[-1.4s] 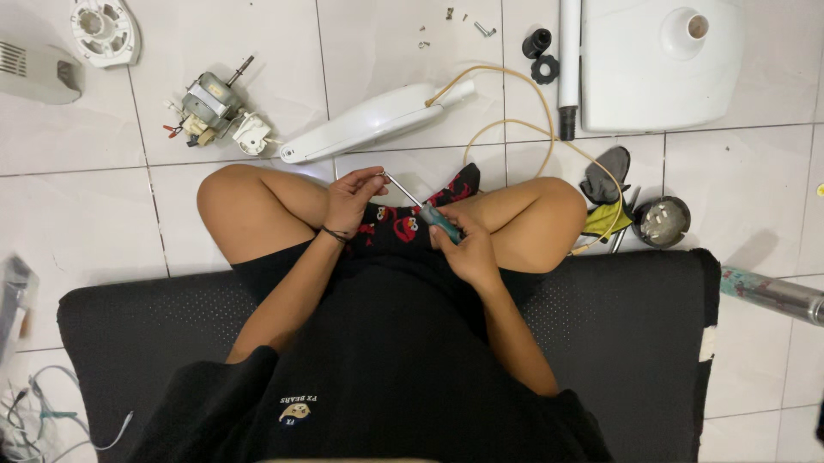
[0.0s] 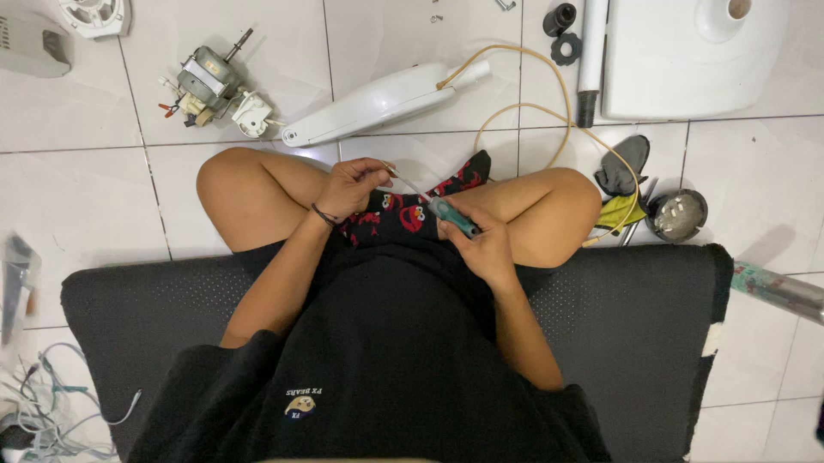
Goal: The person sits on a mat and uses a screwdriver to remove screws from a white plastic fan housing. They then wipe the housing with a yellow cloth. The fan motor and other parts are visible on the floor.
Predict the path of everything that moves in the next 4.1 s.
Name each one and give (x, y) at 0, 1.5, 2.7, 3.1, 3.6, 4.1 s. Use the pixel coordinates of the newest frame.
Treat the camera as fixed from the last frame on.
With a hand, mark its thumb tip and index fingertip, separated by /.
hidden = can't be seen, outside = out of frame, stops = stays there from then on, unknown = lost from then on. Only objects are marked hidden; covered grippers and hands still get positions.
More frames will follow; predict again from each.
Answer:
teal-handled screwdriver: (439, 207) (418, 150) (437, 123) (431, 117) (428, 113) (427, 111)
oblong white plastic fan housing: (380, 103) (381, 71) (388, 74) stops
left hand: (385, 175)/(391, 169) (343, 114)/(332, 78) (348, 120)/(341, 72) (350, 122)/(343, 73) (352, 121)/(345, 74) (363, 116)/(349, 68)
right hand: (443, 223)/(447, 198) (426, 169)/(434, 146) (441, 143)/(450, 126) (440, 136)/(445, 130) (433, 137)/(440, 123) (435, 130)/(436, 121)

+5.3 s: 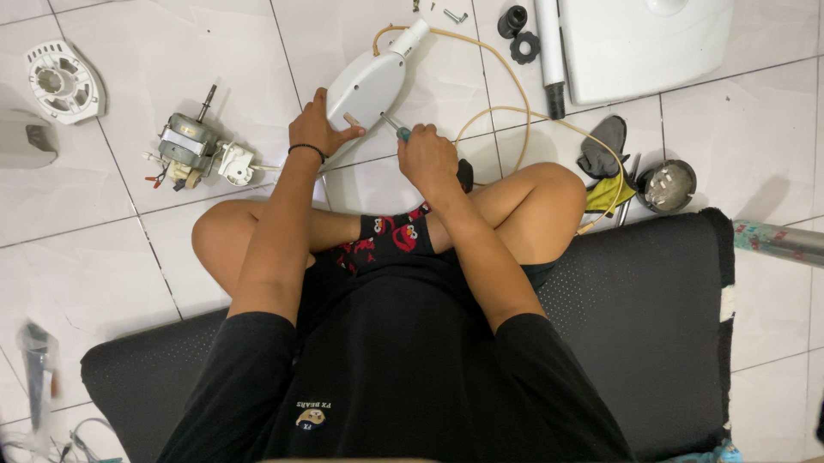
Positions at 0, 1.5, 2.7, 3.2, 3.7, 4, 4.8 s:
right hand: (400, 142)/(419, 137) (401, 141)/(419, 142) (401, 165)/(425, 148) (404, 161)/(425, 146) (404, 157)/(423, 147) (399, 162)/(424, 146) (399, 149)/(419, 150)

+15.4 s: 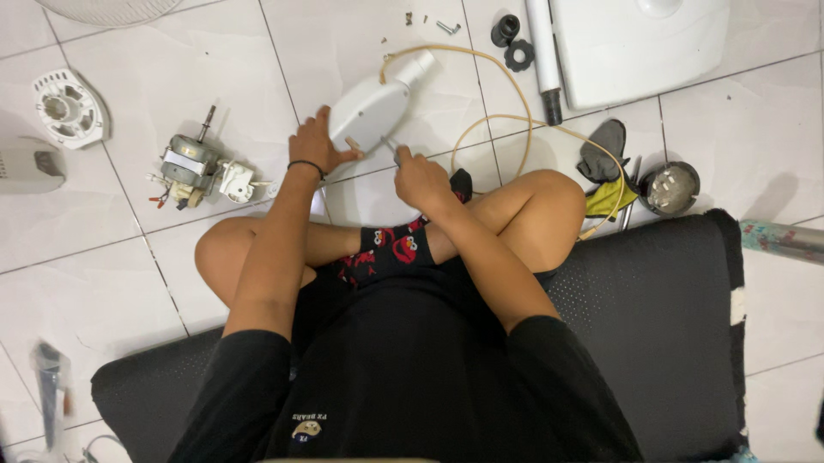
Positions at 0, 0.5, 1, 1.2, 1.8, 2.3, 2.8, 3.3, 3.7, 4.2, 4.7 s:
teal-handled screwdriver: (399, 156) (476, 65) (456, 46) (454, 45) (439, 138) (392, 234) (393, 237) (389, 237) (388, 242) stops
oblong white plastic fan housing: (364, 120) (365, 123) (365, 123) (366, 124) (354, 137) stops
left hand: (361, 160)/(323, 108) (359, 163)/(330, 110) (358, 162)/(330, 112) (360, 161)/(332, 114) (342, 172)/(338, 154) (332, 209)/(351, 204) (339, 220)/(344, 211) (329, 224)/(330, 210) (329, 227)/(306, 201) stops
right hand: (397, 171)/(403, 156) (474, 82)/(486, 67) (456, 58)/(467, 45) (455, 58)/(466, 46) (445, 154)/(449, 131) (399, 252)/(396, 229) (400, 253)/(398, 229) (398, 255)/(398, 230) stops

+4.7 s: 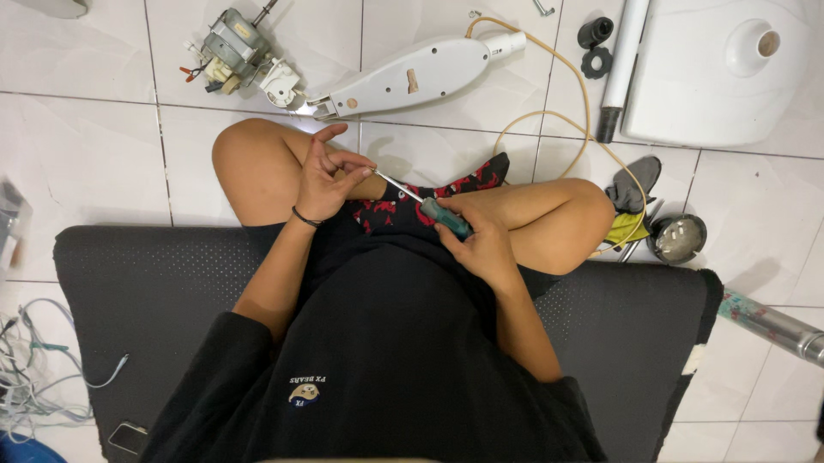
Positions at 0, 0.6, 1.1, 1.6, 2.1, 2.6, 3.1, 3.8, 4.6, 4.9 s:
teal-handled screwdriver: (427, 205) (433, 207) (432, 208) (434, 211) (445, 156) (431, 123) (428, 118) (425, 121) (432, 131) (436, 134)
oblong white plastic fan housing: (416, 76) (416, 76) (416, 76) (416, 76) (416, 76) (436, 70) (444, 61) (453, 68) stops
left hand: (368, 170)/(344, 128) (369, 172)/(352, 132) (371, 175)/(355, 135) (373, 186)/(373, 153) (373, 127)/(353, 78) (400, 104)/(384, 57) (408, 96)/(391, 49) (418, 105)/(397, 53) stops
right hand: (437, 225)/(442, 199) (446, 226)/(451, 202) (445, 230)/(449, 204) (448, 234)/(452, 207) (456, 177)/(465, 156) (438, 144)/(442, 121) (433, 140)/(436, 121) (429, 146)/(429, 122) (426, 154)/(449, 141) (433, 150)/(453, 149)

